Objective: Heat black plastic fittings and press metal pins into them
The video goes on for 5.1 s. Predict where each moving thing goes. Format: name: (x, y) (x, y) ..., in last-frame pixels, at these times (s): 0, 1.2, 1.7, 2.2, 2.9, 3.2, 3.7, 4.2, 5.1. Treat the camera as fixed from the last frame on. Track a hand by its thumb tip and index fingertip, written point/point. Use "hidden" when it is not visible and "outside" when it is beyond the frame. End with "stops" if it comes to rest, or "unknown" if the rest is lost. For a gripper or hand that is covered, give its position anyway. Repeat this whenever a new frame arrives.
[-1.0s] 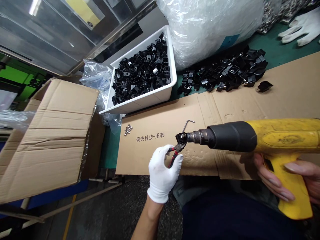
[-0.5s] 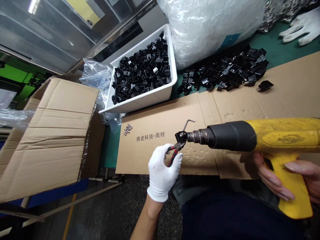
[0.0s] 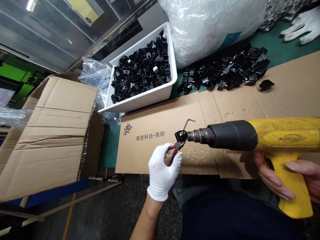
yellow heat gun: (268, 135) hidden outside outside outside outside hidden hidden hidden
red-handled pliers: (175, 149) (176, 152) (172, 152) (169, 163) (183, 173) (184, 174) stops
black plastic fitting with metal pin: (181, 136) (180, 137) (176, 139) (172, 148) (183, 159) (185, 159) (190, 161) stops
metal hex key: (186, 123) (186, 123) (186, 123) (186, 123) (191, 126) (198, 127) (191, 151) stops
left hand: (178, 154)/(173, 146) (179, 156)/(179, 148) (176, 156)/(174, 149) (171, 166)/(174, 159) (183, 176)/(190, 183) (185, 176)/(190, 179) (186, 176)/(189, 182) stops

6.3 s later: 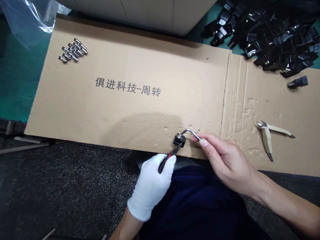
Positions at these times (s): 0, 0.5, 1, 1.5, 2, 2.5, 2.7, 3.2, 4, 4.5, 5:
red-handled pliers: (170, 154) (173, 154) (174, 153) (176, 153) (176, 154) (176, 154) (175, 153) (176, 151) (177, 153) stops
metal hex key: (198, 137) (197, 140) (196, 144) (195, 146) (193, 148) (193, 149) (192, 150) (191, 143) (187, 136) (185, 138) (186, 140)
left hand: (172, 158)/(171, 167) (173, 158)/(175, 169) (175, 159)/(178, 171) (177, 160)/(180, 172) (178, 159)/(181, 174) (178, 160)/(182, 174) (177, 159)/(181, 173) (176, 158)/(179, 169) (177, 160)/(180, 168) (179, 161)/(185, 165) (177, 160)/(184, 163)
right hand: (201, 146)/(193, 145) (200, 150)/(190, 145) (199, 154)/(190, 146) (196, 157)/(188, 146) (192, 160)/(187, 146) (189, 161)/(189, 144) (190, 161)/(192, 142) (193, 150)/(186, 131) (190, 142)/(185, 135) (190, 145)/(184, 138) (188, 147)/(186, 138)

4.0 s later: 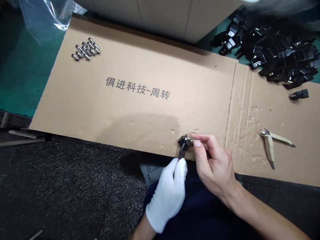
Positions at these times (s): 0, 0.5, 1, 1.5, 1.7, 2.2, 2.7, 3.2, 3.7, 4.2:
metal hex key: (194, 139) (192, 141) (193, 143) (195, 136) (195, 135) (195, 136) (199, 135) (197, 134) (198, 133) (199, 131)
left hand: (182, 163)/(184, 171) (184, 164)/(189, 168) (182, 163)/(187, 166) (180, 161)/(182, 167) (180, 159)/(179, 169) stops
right hand: (196, 145)/(192, 138) (196, 149)/(192, 141) (194, 150)/(193, 142) (197, 141)/(194, 141) (196, 138)/(195, 142) (197, 135)/(197, 143) (202, 133)/(204, 150) (196, 134)/(208, 148) (200, 134)/(204, 148) (200, 131)/(207, 142)

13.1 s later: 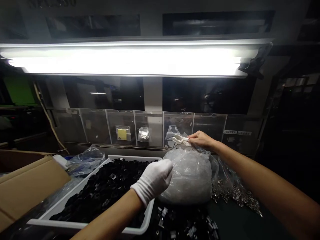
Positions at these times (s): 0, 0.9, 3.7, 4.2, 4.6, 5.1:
loose white glove: (182, 140) (269, 211) outside stops
large clear bag of plastic film: (186, 176) (186, 170) (188, 171) stops
left hand: (171, 169)/(169, 173) (169, 133)/(170, 133) unknown
right hand: (186, 139)/(187, 139) (269, 209)/(272, 211) outside outside outside outside

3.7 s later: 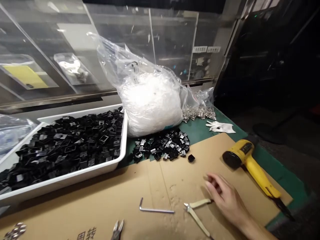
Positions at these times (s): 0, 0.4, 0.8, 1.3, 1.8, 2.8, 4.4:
red-handled pliers: (117, 235) (117, 235) (117, 235) (117, 235) (117, 235) outside hidden
metal hex key: (155, 210) (155, 210) (150, 217) (177, 193) (205, 168) (205, 168) hidden
black plastic fitting with metal pin: (191, 158) (191, 158) (191, 158) (191, 158) (191, 158) (155, 211) hidden
right hand: (208, 185)/(204, 178) (191, 165)/(191, 160) (153, 218)/(156, 213) (191, 172)/(193, 167) (194, 167)/(194, 158) (150, 223)/(146, 218) unknown

